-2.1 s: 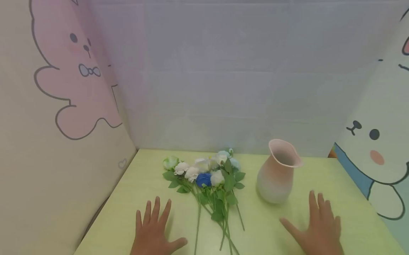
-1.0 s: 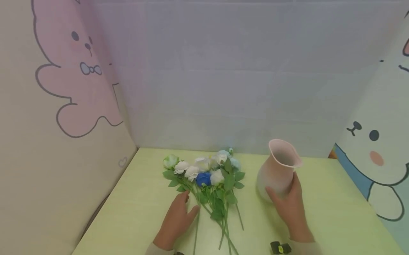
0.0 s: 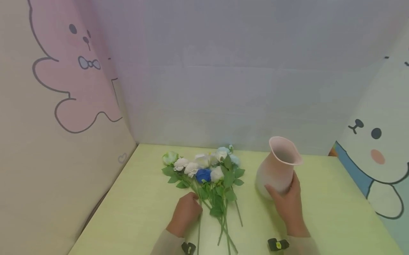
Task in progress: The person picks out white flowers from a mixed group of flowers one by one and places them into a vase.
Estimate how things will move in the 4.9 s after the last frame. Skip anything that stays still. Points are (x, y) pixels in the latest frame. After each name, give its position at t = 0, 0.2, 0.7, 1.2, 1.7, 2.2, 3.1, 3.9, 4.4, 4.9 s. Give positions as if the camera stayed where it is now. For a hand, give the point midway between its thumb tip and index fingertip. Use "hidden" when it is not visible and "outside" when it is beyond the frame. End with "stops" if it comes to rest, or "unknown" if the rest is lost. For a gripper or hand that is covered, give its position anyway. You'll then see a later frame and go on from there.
white double-bloom peony stem: (196, 188) (196, 188) (195, 186) (194, 186) (196, 185) (194, 181) (186, 164) (191, 156) (193, 140) (198, 141)
left hand: (196, 203) (196, 200) (195, 194) (195, 192) (200, 197) (204, 190) (208, 173) (209, 156) (216, 141) (221, 139)

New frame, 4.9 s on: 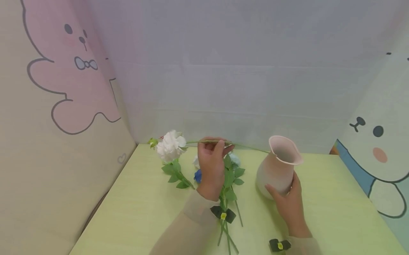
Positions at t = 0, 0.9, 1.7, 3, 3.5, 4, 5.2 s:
white double-bloom peony stem: (197, 142) (217, 133) (234, 127) (244, 130) (251, 133) (266, 134) (268, 136)
left hand: (219, 140) (242, 137) (259, 137) (249, 130) (258, 138) (268, 139) (241, 160)

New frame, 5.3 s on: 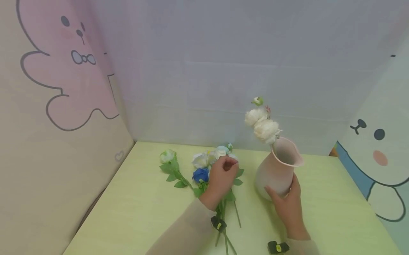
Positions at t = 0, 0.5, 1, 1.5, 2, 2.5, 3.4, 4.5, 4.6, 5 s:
large white rose with leaves: (215, 176) (215, 176) (215, 176) (215, 176) (215, 176) (220, 194) (221, 187) (216, 178) (215, 178) (210, 175)
left hand: (237, 164) (221, 173) (216, 182) (216, 188) (221, 196) (221, 194) (219, 183) (213, 177) (213, 177) (208, 177)

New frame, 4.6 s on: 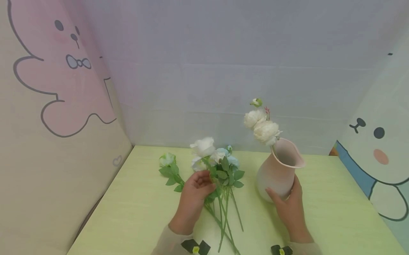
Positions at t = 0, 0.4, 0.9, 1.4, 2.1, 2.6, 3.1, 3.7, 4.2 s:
large white rose with leaves: (215, 182) (210, 180) (211, 180) (209, 176) (202, 161) (200, 146) (208, 142) (228, 139) (236, 142)
left hand: (213, 180) (208, 180) (210, 178) (209, 177) (209, 161) (207, 144) (217, 141) (234, 140) (243, 145)

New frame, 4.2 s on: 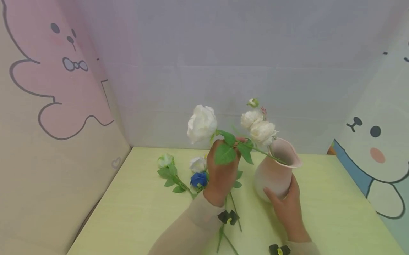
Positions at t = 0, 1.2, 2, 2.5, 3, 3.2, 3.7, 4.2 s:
large white rose with leaves: (233, 142) (274, 143) (294, 146) stops
left hand: (240, 145) (275, 145) (275, 141) (267, 149) (246, 156) (235, 160) (219, 175) (219, 187)

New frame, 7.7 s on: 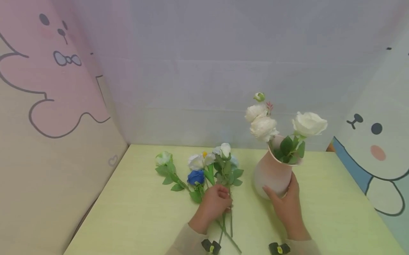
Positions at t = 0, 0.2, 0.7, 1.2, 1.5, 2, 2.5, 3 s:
small white rose with dark leaves: (228, 178) (226, 178) (224, 174) (223, 171) (223, 169) (221, 169) stops
left hand: (230, 197) (229, 195) (230, 191) (230, 190) (230, 188) stops

